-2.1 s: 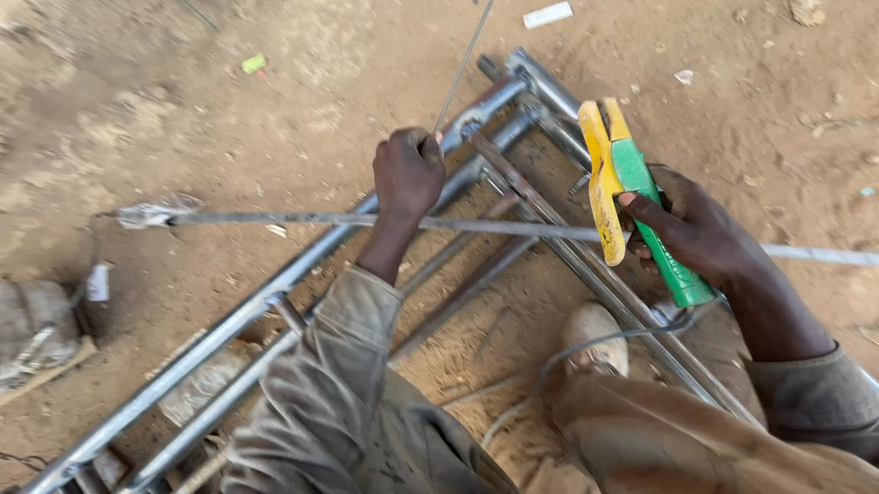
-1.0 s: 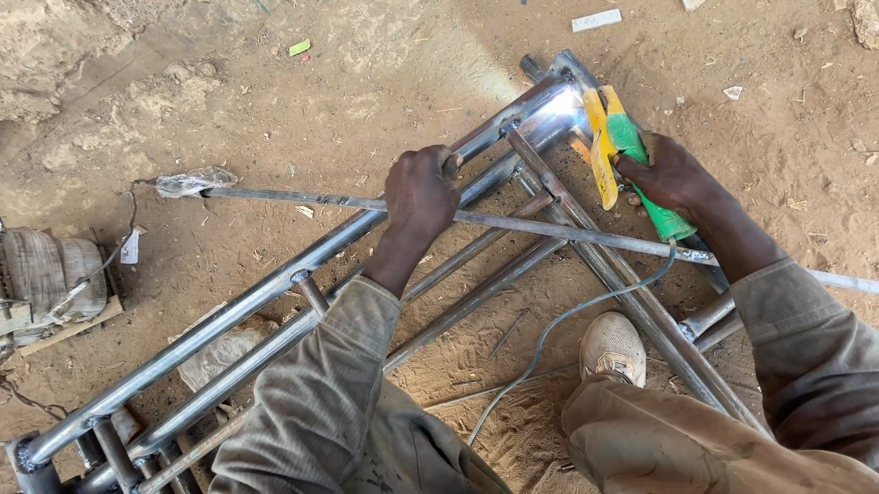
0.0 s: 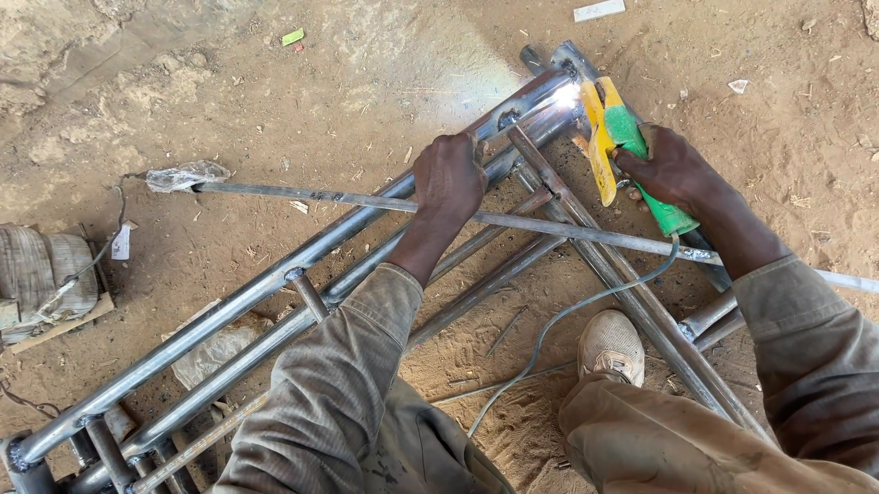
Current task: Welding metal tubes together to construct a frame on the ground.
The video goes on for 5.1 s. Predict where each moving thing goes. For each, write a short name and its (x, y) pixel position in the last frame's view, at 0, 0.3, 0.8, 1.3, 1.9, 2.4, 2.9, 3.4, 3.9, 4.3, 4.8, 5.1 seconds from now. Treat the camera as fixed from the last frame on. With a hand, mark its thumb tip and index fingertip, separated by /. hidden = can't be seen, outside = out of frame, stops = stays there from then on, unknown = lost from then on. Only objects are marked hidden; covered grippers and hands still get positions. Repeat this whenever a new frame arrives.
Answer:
left hand: (476, 152)/(470, 145) (476, 145)/(467, 147) (472, 143)/(467, 142) (461, 162)/(470, 155) (455, 154)/(465, 161) (455, 153)/(463, 159) (460, 147)/(472, 139) (470, 148)/(472, 142) (468, 141)/(469, 150) (451, 158)/(462, 155) (452, 156)/(464, 155) (465, 148)/(471, 151)

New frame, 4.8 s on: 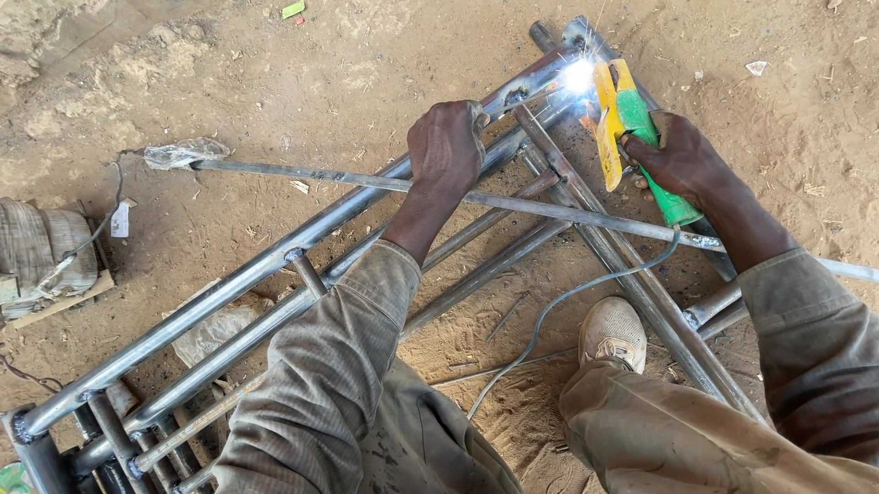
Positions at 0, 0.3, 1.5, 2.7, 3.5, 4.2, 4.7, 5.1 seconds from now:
left hand: (458, 137)/(471, 136) (472, 128)/(478, 132) (483, 147)/(489, 132) (481, 147)/(483, 131) (497, 124)/(483, 124) (487, 147)/(482, 130) (483, 152)/(484, 132) (500, 120)/(481, 128)
right hand: (621, 136)/(632, 154) (622, 136)/(625, 144) (623, 137)/(630, 148) (616, 129)/(614, 149) (614, 135)/(622, 149) (615, 139)/(620, 149) (615, 141)/(617, 149) (616, 140)/(634, 156)

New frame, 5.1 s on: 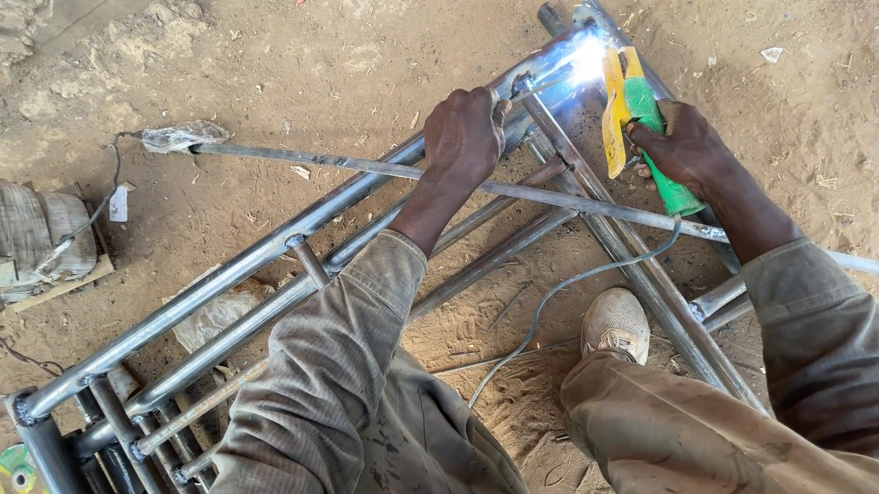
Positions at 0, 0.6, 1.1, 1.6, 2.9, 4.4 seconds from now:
yellow and green electrode holder: (641, 128) (645, 131) (681, 192) (669, 246) (671, 22) (673, 27)
thin grey welding rod: (529, 92) (515, 85) (478, 97) (475, 110) outside outside
left hand: (507, 103)/(487, 112) (471, 103)/(472, 120) (414, 60)/(420, 72) (422, 63)/(429, 80) outside outside
right hand: (627, 125)/(645, 143) (630, 129)/(641, 146) (666, 196)/(663, 205) (658, 246)/(657, 257) (666, 31)/outside (674, 38)/outside

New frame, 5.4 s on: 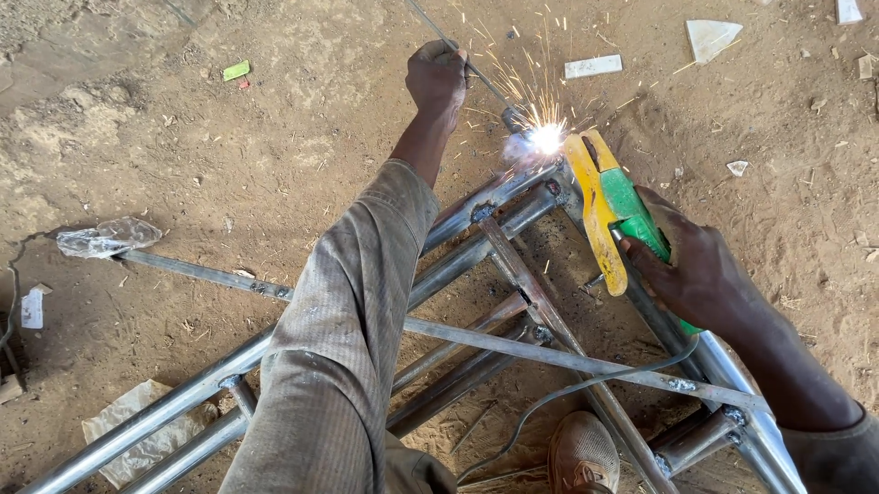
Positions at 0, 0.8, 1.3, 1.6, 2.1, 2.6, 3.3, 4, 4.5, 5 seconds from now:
yellow and green electrode holder: (626, 222) (629, 218) (629, 211) (619, 216) (620, 213) (619, 210) (622, 215) (610, 212) stops
thin grey welding rod: (464, 62) (468, 65) (476, 73) (470, 72) (480, 81) (480, 78) (491, 79) (491, 82) (485, 81) (476, 86)
left hand: (464, 54)/(460, 45) (464, 54)/(468, 57) (463, 54)/(467, 56) (463, 58)/(460, 58) (462, 55)/(463, 54) (461, 52)/(463, 55) (469, 47)/(472, 46) (475, 57)/(472, 55) (476, 72)/(477, 61) (476, 82)/(474, 73)
right hand: (622, 245)/(640, 191) (623, 237)/(628, 185) (628, 230)/(639, 175) (618, 233)/(624, 177) (620, 233)/(621, 176) (619, 231)/(627, 176) (622, 235)/(631, 182) (607, 228)/(609, 182) (606, 225)/(612, 176) (601, 227)/(606, 180)

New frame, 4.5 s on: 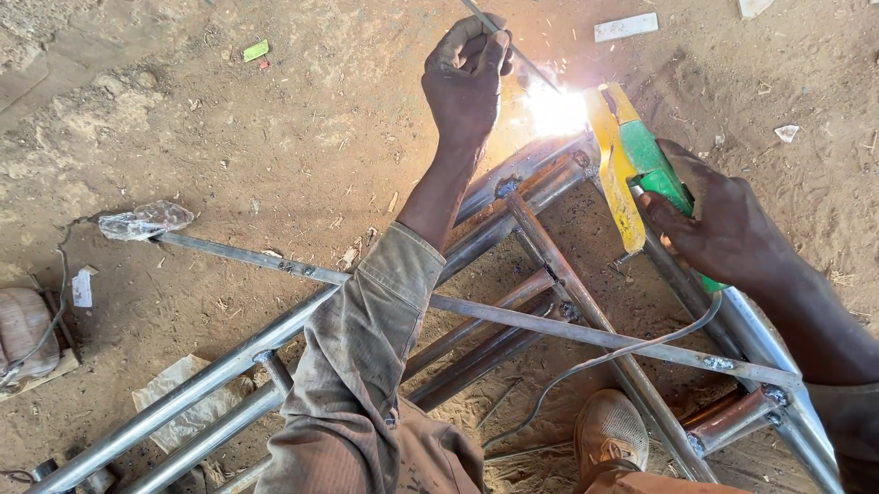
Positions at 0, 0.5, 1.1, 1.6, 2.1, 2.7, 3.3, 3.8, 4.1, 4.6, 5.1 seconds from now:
thin grey welding rod: (511, 47) (502, 51) (484, 60) (491, 74) (487, 85) (478, 84) (484, 89) (488, 92) (487, 92) (497, 98) (494, 97)
left hand: (502, 36)/(502, 24) (501, 48)/(499, 38) (499, 72)/(495, 62) (501, 75)/(506, 90) (501, 84)/(503, 86) (497, 86)/(499, 87) (502, 94)/(503, 92) (503, 96)/(506, 91) (505, 97)/(507, 95) (517, 103)/(517, 100) (514, 106)/(516, 102)
right hand: (643, 198)/(651, 144) (638, 200)/(643, 150) (645, 203)/(650, 149) (646, 204)/(639, 162) (641, 195)/(629, 169) (648, 202)/(654, 152) (638, 211)/(658, 157) (634, 201)/(635, 156) (636, 207)/(634, 162) (639, 207)/(640, 162) (637, 208)/(644, 159)

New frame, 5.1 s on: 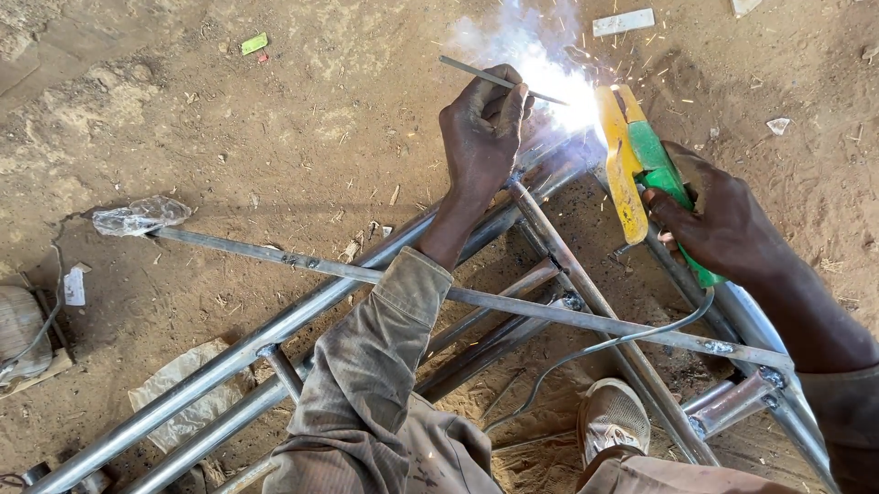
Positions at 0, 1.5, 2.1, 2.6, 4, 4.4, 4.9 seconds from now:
thin grey welding rod: (505, 82) (505, 89) (491, 90) (474, 84) (508, 96) (526, 104) (527, 108)
left hand: (525, 90)/(527, 87) (521, 93)/(522, 87) (503, 95)/(502, 87) (489, 86)/(489, 80) (521, 99)/(524, 98) (535, 107)/(543, 101) (545, 113)/(548, 104)
right hand: (644, 191)/(649, 145) (645, 192)/(652, 144) (635, 187)/(632, 165) (634, 185)/(626, 150) (635, 194)/(622, 163) (637, 190)/(632, 171) (640, 198)/(633, 162)

